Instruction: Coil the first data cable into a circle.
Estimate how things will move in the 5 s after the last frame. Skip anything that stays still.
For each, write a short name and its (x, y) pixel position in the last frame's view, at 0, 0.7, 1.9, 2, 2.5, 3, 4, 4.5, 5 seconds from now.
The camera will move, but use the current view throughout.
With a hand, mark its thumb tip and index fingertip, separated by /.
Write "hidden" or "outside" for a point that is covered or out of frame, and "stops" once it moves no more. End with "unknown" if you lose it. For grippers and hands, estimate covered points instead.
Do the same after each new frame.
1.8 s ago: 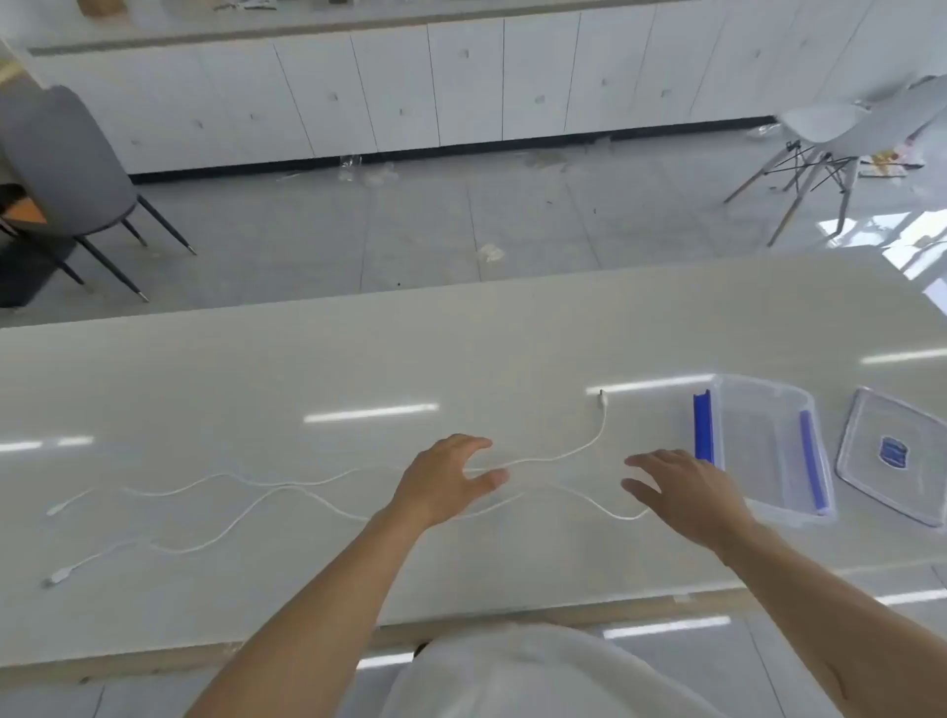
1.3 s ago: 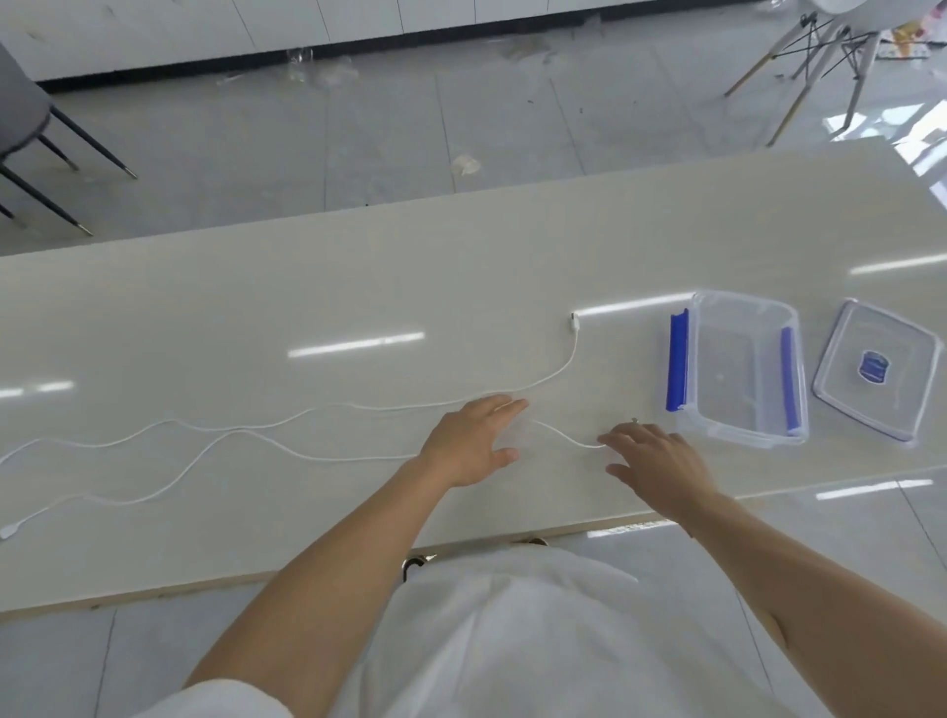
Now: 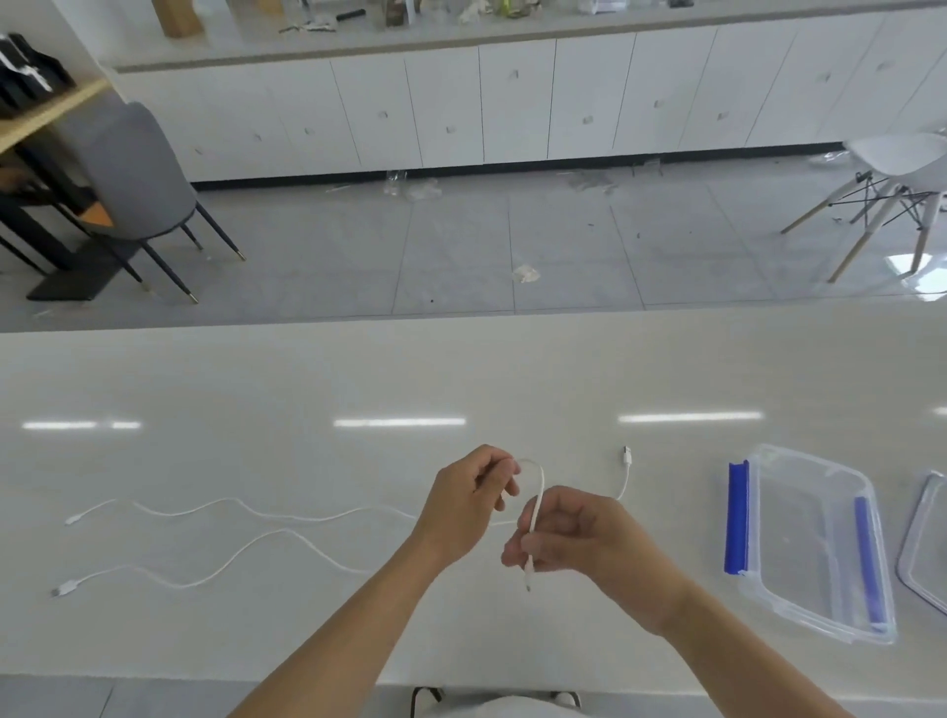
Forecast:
white data cable: (355, 570) (352, 577) (513, 451) (520, 438) (508, 468) (504, 482) (501, 471) (489, 493) (521, 416)
left hand: (506, 461)/(516, 476) (505, 502)/(516, 521) (476, 443)/(485, 469) (485, 464)/(498, 489) (460, 469)/(450, 481) (444, 415)/(440, 428) (447, 461)/(436, 471) (431, 430)/(422, 441) (469, 442)/(483, 466)
right hand: (525, 544)/(522, 534) (524, 442)/(508, 431) (482, 437)/(460, 418) (489, 425)/(475, 400) (489, 466)/(488, 489) (459, 469)/(442, 482) (478, 469)/(478, 488) (444, 473)/(430, 491) (471, 409)/(458, 376)

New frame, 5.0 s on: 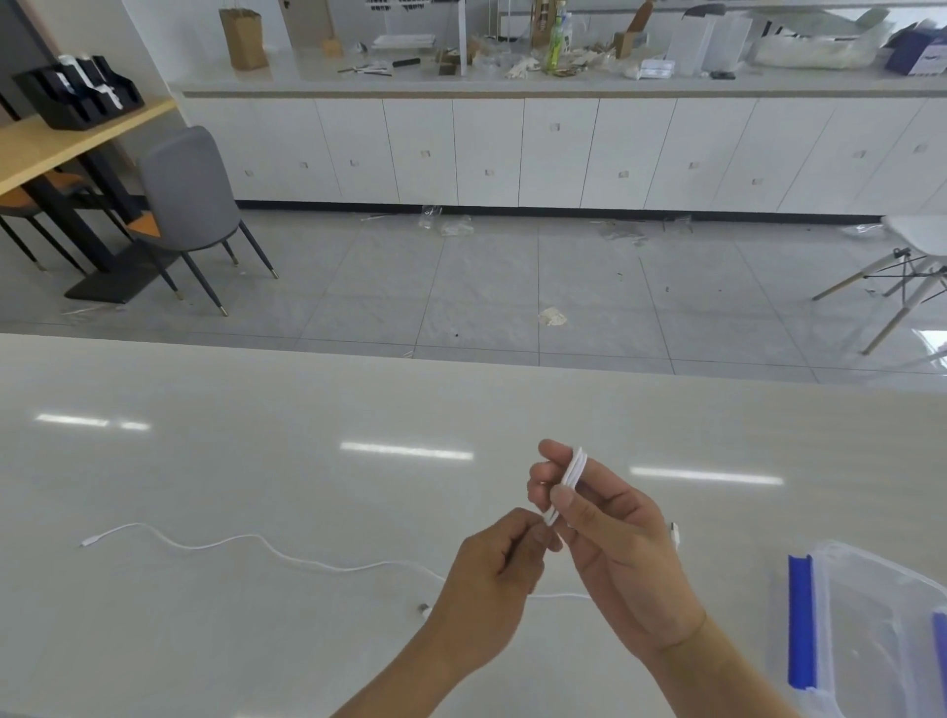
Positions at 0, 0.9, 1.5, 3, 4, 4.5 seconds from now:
white data cable: (568, 481) (529, 564) (578, 456) (534, 565) (533, 551) (540, 551)
left hand: (539, 522)/(554, 552) (498, 531)/(484, 531) (542, 505)/(555, 533) (515, 497)/(533, 493) (512, 519)/(519, 513) (522, 546)/(541, 537)
right hand: (555, 494)/(539, 453) (526, 580)/(519, 599) (570, 467)/(547, 428) (548, 530)/(542, 569) (545, 504)/(544, 543) (552, 502)/(548, 541)

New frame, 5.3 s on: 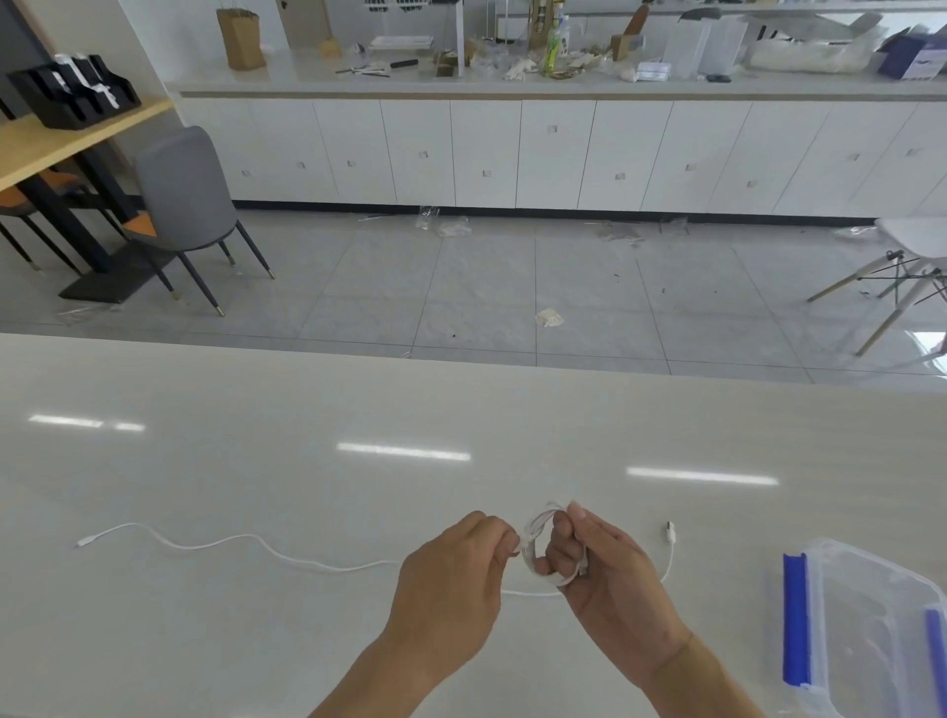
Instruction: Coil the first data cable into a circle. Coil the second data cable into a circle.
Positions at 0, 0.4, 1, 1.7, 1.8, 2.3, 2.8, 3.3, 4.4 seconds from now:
white data cable: (552, 546) (543, 575) (510, 610) (731, 706) (737, 702) (740, 688) (741, 684) (735, 678) (735, 678)
white data cable: (377, 563) (377, 563) (377, 563) (377, 563) (377, 563) (377, 563) (377, 563) (371, 587) (387, 579)
left hand: (506, 529)/(514, 552) (495, 554)/(508, 555) (511, 588)/(508, 586) (670, 678)/(666, 670) (673, 677)/(672, 671) (680, 673)/(675, 664) (684, 693)/(676, 658) (632, 606)/(617, 585) (628, 524)/(628, 526)
right hand: (567, 508)/(558, 538) (568, 530)/(559, 562) (544, 604)/(528, 615) outside/(716, 706) (717, 708)/(719, 698) (721, 694)/(727, 681) (734, 699)/(733, 674) (698, 604)/(676, 571) (669, 590)/(659, 582)

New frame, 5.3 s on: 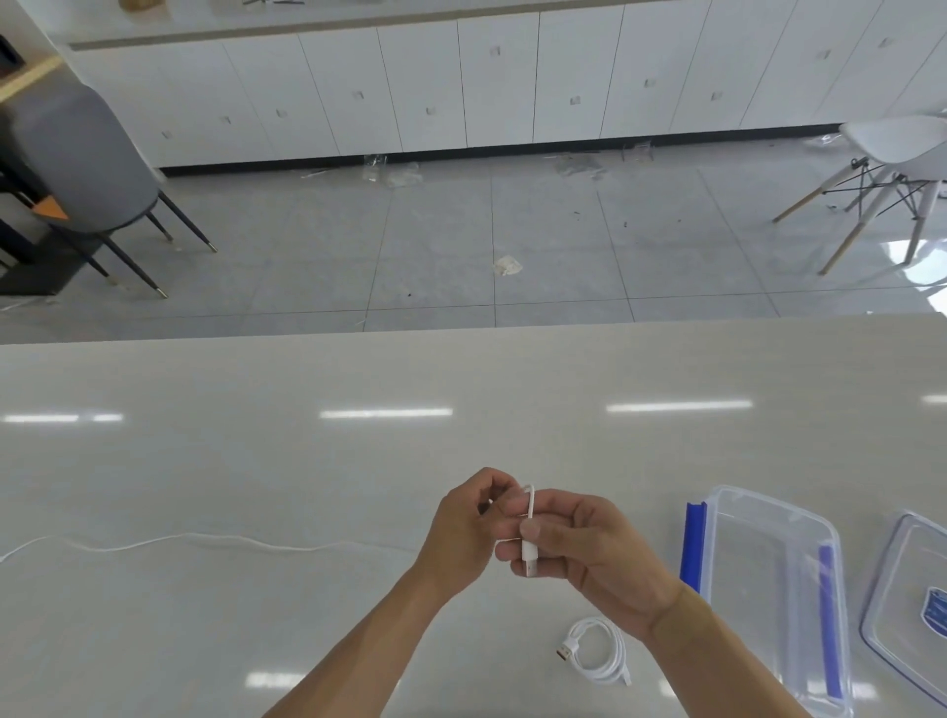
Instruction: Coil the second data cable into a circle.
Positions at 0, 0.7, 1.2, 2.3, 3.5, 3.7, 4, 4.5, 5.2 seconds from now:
white data cable: (333, 546) (350, 573) (527, 537) (524, 529) (540, 478) (519, 506) (510, 537) (555, 455) (513, 527)
left hand: (522, 502)/(524, 506) (519, 531)/(505, 539) (519, 481)/(502, 484) (507, 508)/(494, 520) (508, 517)/(500, 537) (503, 512)/(491, 526) (490, 489)/(479, 497) (514, 510)/(529, 536) (491, 522)/(476, 529)
right hand: (522, 526)/(502, 516) (548, 518)/(528, 516) (525, 556)/(497, 556) (524, 514)/(504, 541) (523, 537)/(503, 470) (493, 535)/(511, 542) (492, 550)/(480, 569) (533, 478)/(525, 431) (501, 551)/(492, 549)

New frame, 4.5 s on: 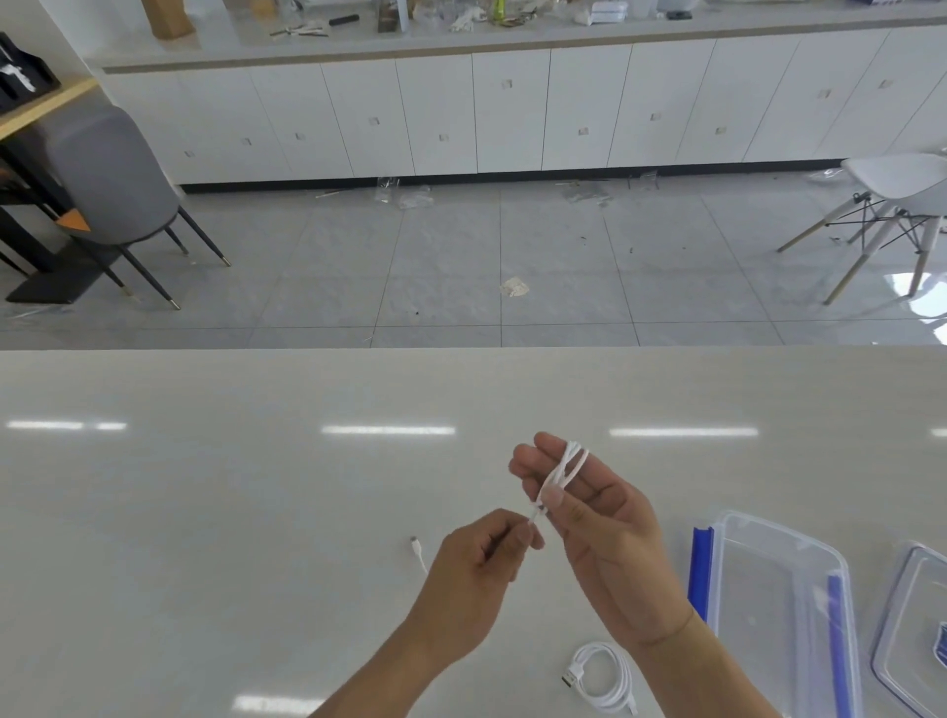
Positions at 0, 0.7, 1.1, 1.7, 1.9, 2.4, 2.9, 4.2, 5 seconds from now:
white data cable: (562, 474) (520, 544) (530, 547) (559, 470) (555, 476) (528, 537) (541, 580) (532, 566) (547, 549)
left hand: (523, 526)/(537, 552) (502, 536)/(486, 542) (495, 487)/(490, 504) (526, 517)/(541, 541) (520, 528)/(532, 551) (501, 526)/(493, 541) (492, 500)/(506, 509) (516, 503)/(520, 508) (525, 531)/(529, 535)
right hand: (544, 493)/(536, 447) (510, 566)/(500, 564) (518, 550)/(490, 554) (554, 536)/(537, 441) (542, 540)/(529, 452) (515, 551)/(516, 565) (542, 549)/(527, 585) (536, 523)/(517, 553) (557, 511)/(540, 540)

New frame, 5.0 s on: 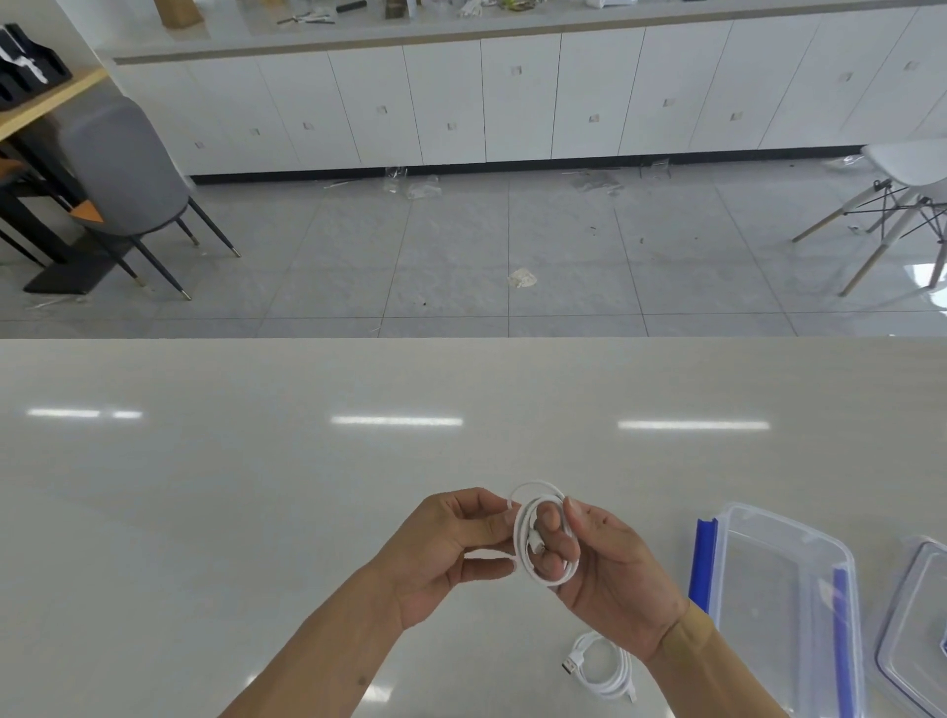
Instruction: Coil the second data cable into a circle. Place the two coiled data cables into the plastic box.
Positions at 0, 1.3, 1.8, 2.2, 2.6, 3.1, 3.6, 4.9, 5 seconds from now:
white data cable: (546, 537) (545, 522) (543, 528) (549, 556) (543, 599) (646, 637) (806, 607) (763, 548) (763, 546)
left hand: (525, 520)/(529, 524) (536, 544)/(541, 530) (521, 536)/(527, 530) (522, 564)/(529, 562) (517, 595)/(531, 604) (618, 625)/(626, 633) (779, 597)/(773, 591) (737, 572)/(731, 561) (737, 570)/(727, 558)
right hand: (556, 500)/(539, 528) (557, 490)/(539, 514) (563, 515)/(540, 533) (565, 559)/(556, 558) (568, 602)/(556, 616) (662, 642)/(644, 628) (822, 619)/(827, 610) (773, 578)/(787, 554) (771, 578)/(790, 547)

